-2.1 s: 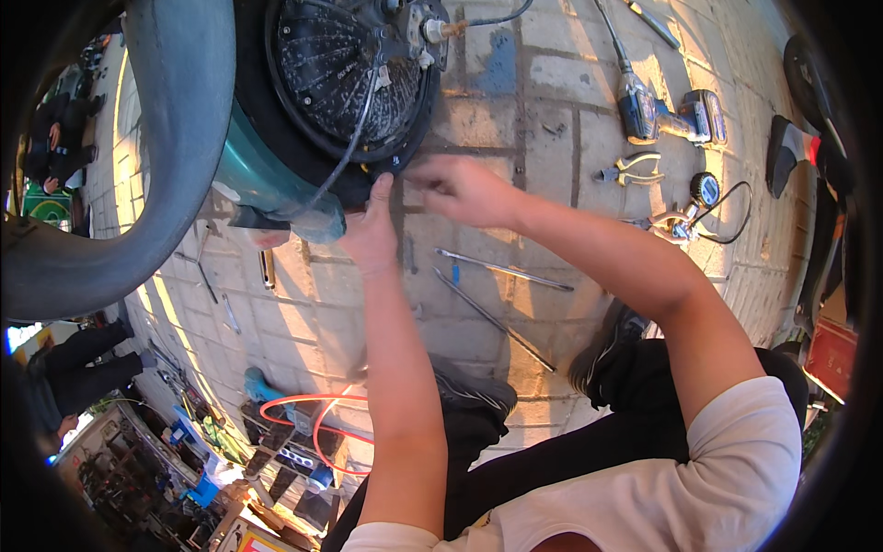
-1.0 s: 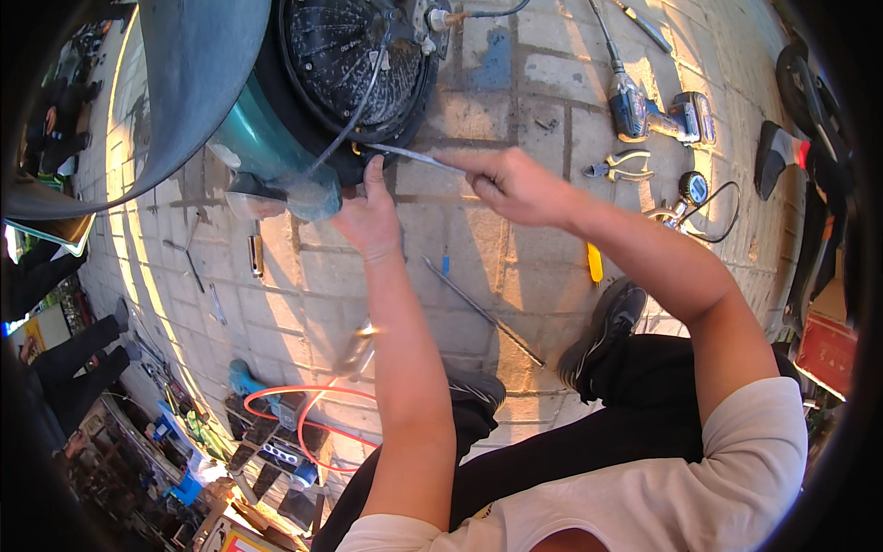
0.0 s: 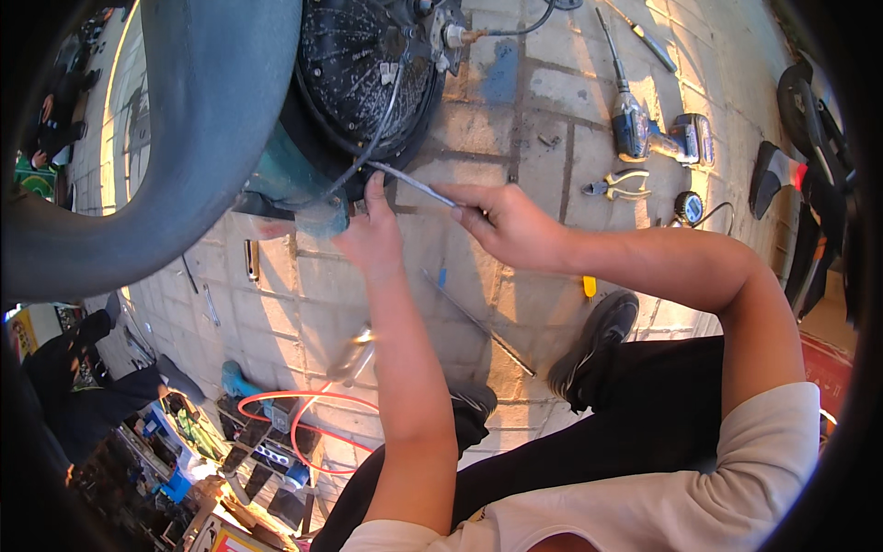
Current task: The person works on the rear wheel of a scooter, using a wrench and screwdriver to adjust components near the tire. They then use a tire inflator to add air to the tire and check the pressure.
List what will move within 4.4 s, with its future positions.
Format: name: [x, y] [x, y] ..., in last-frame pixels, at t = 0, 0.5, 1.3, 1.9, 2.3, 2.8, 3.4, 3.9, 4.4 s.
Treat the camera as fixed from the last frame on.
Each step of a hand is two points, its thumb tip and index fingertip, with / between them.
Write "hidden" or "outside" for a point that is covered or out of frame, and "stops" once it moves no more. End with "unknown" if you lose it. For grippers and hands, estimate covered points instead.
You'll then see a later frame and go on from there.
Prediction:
flat steel tire lever: [462, 210] [466, 177] [458, 196] [461, 193] [467, 173] [464, 181] [450, 213] [470, 180] [474, 171]
left hand: [376, 172]/[328, 181] [376, 171]/[329, 175] [365, 175]/[325, 181] [356, 173]/[322, 164] [368, 178]/[324, 170] [364, 175]/[322, 173] [354, 176]/[316, 177] [348, 181]/[321, 176] [354, 183]/[321, 173]
right hand: [467, 218]/[438, 193] [474, 187]/[443, 172] [460, 206]/[430, 179] [462, 201]/[432, 179] [475, 183]/[440, 168] [468, 190]/[430, 170] [450, 218]/[418, 189] [458, 182]/[414, 163] [476, 178]/[428, 171]

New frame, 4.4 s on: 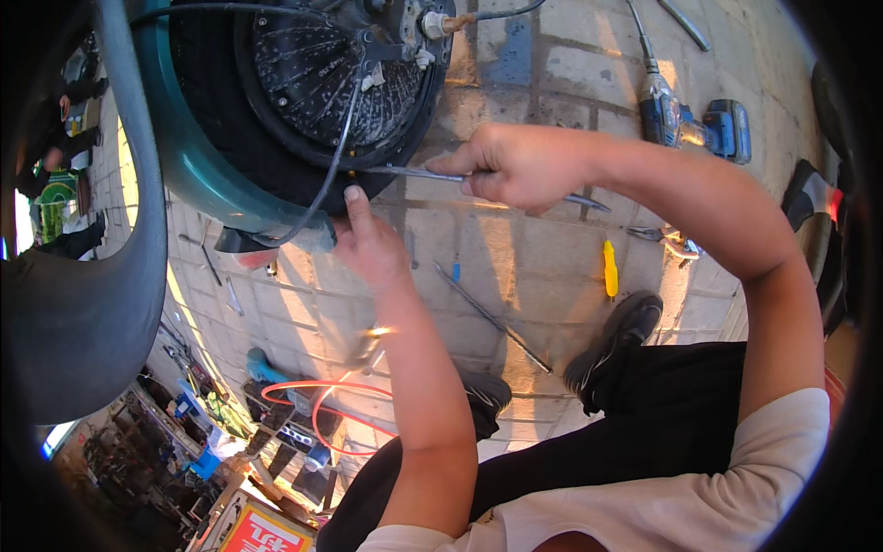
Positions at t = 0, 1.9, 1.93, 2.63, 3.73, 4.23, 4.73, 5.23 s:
flat steel tire lever: [472, 179] [482, 190] [481, 190] [448, 168] [483, 205] [522, 215] stops
left hand: [351, 189]/[320, 178] [344, 181]/[304, 191] [344, 181]/[304, 192] [346, 179]/[299, 191] [354, 190]/[316, 188] [361, 184]/[334, 171] [351, 177]/[341, 167] [339, 180]/[344, 178]
right hand: [478, 183]/[428, 174] [498, 202]/[462, 179] [498, 202]/[463, 180] [453, 176]/[468, 179] [492, 218]/[513, 224] [352, 176]/[357, 179] [357, 183]/[361, 180] [360, 186]/[362, 181]

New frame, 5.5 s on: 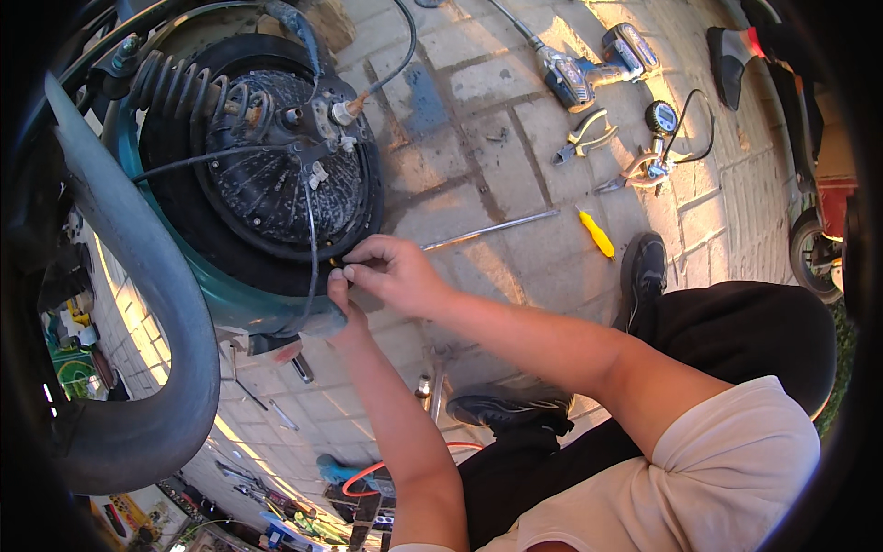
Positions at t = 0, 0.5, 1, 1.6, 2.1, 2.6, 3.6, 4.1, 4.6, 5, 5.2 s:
orange-handled needle-nose pliers: [632, 175] [632, 175] [632, 175] [632, 175] [632, 175] [632, 175] [624, 177] [555, 207] [378, 255] [374, 246] [374, 245]
left hand: [333, 274]/[336, 269] [333, 275]/[334, 267] [328, 275]/[334, 271] [334, 276]/[324, 263] [341, 274]/[316, 261] [356, 268]/[322, 263] [337, 265]/[313, 294] [343, 264]/[309, 290] [338, 266]/[321, 287] [335, 267]/[314, 291] [334, 266]/[312, 292]
right hand: [349, 270]/[348, 263] [355, 281]/[353, 272] [351, 277]/[354, 270] [355, 276]/[355, 264] [355, 272]/[354, 260] [352, 265]/[354, 268] [663, 194]/[661, 181] [577, 222]/[565, 202] [394, 281]/[381, 261] [401, 269]/[372, 251] [398, 266]/[365, 250]

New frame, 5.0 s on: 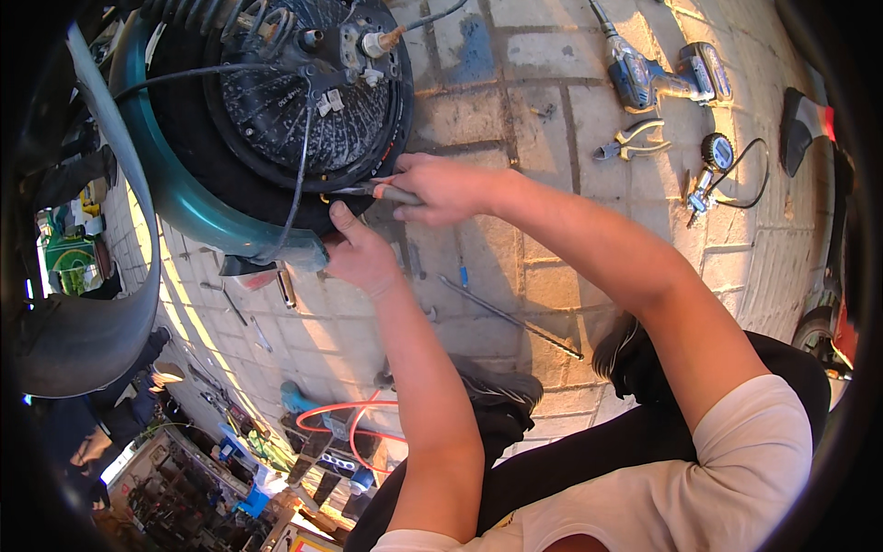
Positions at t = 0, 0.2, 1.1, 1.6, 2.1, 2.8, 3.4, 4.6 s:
left hand: [335, 203]/[312, 221] [335, 201]/[310, 222] [342, 207]/[317, 208] [341, 198]/[310, 215] [337, 195]/[299, 230] [341, 196]/[304, 222] [343, 193]/[310, 221] [349, 191]/[325, 218]
right hand: [405, 220]/[381, 194] [402, 216]/[373, 191] [393, 227]/[385, 204] [395, 204]/[383, 185] [385, 208]/[381, 185] [382, 205]/[381, 185] [388, 201]/[384, 181] [405, 222]/[393, 196]

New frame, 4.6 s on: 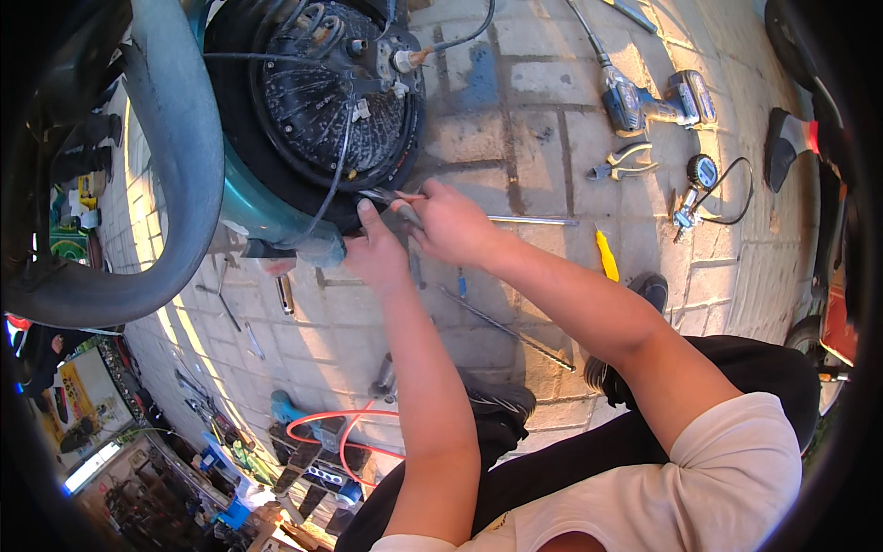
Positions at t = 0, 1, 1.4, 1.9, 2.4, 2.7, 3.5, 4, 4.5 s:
orange-handled needle-nose pliers: [396, 201] [449, 212] [554, 316] [558, 324] stops
yellow valve tool: [607, 255] [607, 255] [607, 255] [607, 255] [427, 142] [456, 119] [404, 127] [400, 132] [396, 135]
left hand: [364, 195]/[335, 222] [368, 188]/[349, 205] [366, 189]/[344, 211] [358, 186]/[338, 213] [382, 193]/[388, 197] [361, 155]/[376, 147] [377, 182]/[343, 187] [381, 189]/[368, 192] [384, 147]/[395, 130]
right hand: [411, 231]/[401, 206] [477, 252]/[492, 242] [562, 328]/[577, 317] [599, 264]/[612, 253] [434, 133]/[440, 124] [462, 107]/[469, 99] [420, 109]/[425, 107] [425, 116]/[422, 106] [427, 115]/[425, 106]

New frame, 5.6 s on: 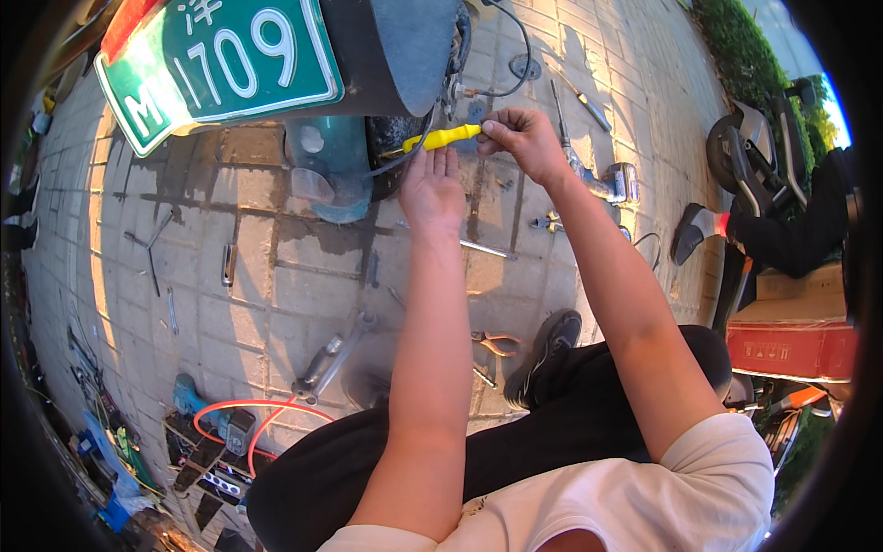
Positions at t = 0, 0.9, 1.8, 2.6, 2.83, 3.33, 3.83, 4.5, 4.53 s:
yellow valve tool: [441, 138] [439, 138] [436, 139] [434, 143] [432, 141] [411, 151] [408, 167] [390, 186] [389, 186]
left hand: [414, 146]/[418, 137] [421, 143]/[423, 130] [414, 138]/[420, 128] [408, 139]/[417, 134] [412, 139]/[417, 136] [396, 182]/[389, 189] [367, 182]/[331, 169] [360, 186]/[340, 175] [360, 188]/[340, 177]
right hand: [485, 122]/[481, 123] [482, 126]/[488, 140] [467, 132]/[479, 140] [458, 135]/[475, 147] [450, 134]/[469, 136] [423, 170]/[430, 152] [406, 186]/[423, 177] [373, 184]/[381, 204] [373, 184]/[382, 202]

